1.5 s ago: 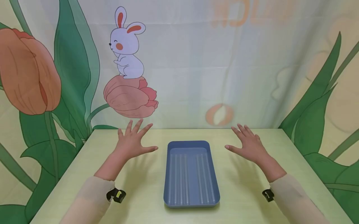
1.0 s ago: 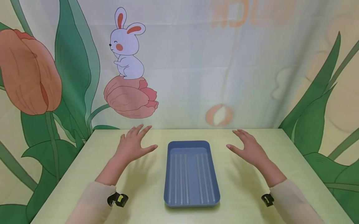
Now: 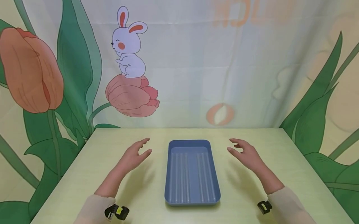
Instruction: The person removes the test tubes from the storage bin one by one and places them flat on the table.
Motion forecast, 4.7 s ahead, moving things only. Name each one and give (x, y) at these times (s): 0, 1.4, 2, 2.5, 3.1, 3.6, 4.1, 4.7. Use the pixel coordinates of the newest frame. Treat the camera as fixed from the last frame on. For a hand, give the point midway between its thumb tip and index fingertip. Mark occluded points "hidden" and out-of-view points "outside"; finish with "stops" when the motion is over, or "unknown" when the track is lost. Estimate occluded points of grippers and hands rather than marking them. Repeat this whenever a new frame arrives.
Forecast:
left hand: (150, 140) (153, 154) (157, 159) (160, 161) (163, 167) stops
right hand: (220, 140) (211, 148) (206, 151) (203, 152) (198, 153) (195, 157) (194, 159) (192, 159)

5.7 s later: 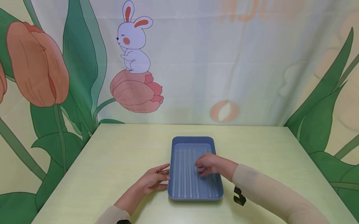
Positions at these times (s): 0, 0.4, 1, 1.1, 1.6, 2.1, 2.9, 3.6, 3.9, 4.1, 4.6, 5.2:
clear test tube: (200, 174) (196, 173) (195, 173) (195, 173) (195, 172) (195, 169) (198, 164) (215, 157) (223, 156) (226, 156) (232, 159) (235, 163)
right hand: (190, 159) (189, 159) (191, 161) (191, 161) (190, 160) (191, 156) (193, 150) (207, 143) (214, 143) (216, 144) (221, 147) (224, 150)

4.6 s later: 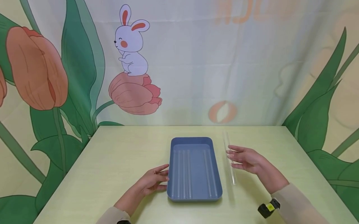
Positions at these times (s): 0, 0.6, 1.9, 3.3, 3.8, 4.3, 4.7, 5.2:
clear test tube: (230, 159) (233, 163) (238, 171) (234, 171) (233, 170) (224, 171) stops
right hand: (219, 147) (222, 150) (228, 156) (225, 156) (225, 157) (226, 154) (228, 146) (222, 142)

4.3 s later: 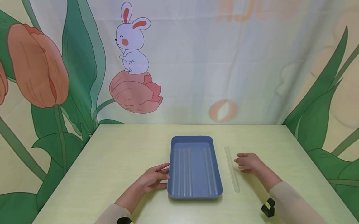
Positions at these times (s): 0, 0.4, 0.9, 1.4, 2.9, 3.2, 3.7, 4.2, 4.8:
clear test tube: (209, 172) (209, 172) (209, 172) (209, 172) (209, 172) (209, 172) (205, 172) (201, 172) (198, 172)
right hand: (226, 153) (228, 145) (223, 140) (215, 142) (200, 150) (199, 151) (196, 154) (191, 159) (191, 161)

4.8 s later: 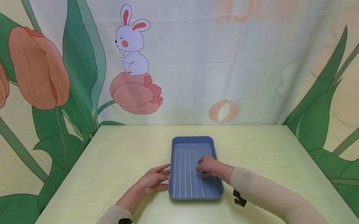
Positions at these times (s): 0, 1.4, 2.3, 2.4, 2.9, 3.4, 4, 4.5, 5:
clear test tube: (199, 172) (199, 166) (207, 154) (208, 152) (221, 148) (233, 151) (234, 156) (234, 161) (231, 166)
right hand: (192, 161) (193, 154) (199, 142) (201, 140) (211, 136) (221, 137) (222, 145) (223, 151) (220, 154)

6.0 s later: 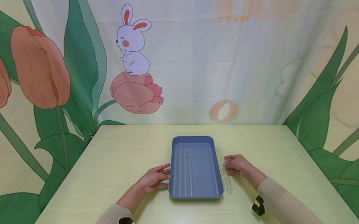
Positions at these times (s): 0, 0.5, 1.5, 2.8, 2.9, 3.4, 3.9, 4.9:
clear test tube: (215, 172) (215, 172) (215, 172) (215, 172) (215, 172) (215, 172) (215, 172) (207, 172)
right hand: (216, 156) (215, 156) (216, 154) (208, 143) (206, 144) (201, 150) (200, 149) (196, 154)

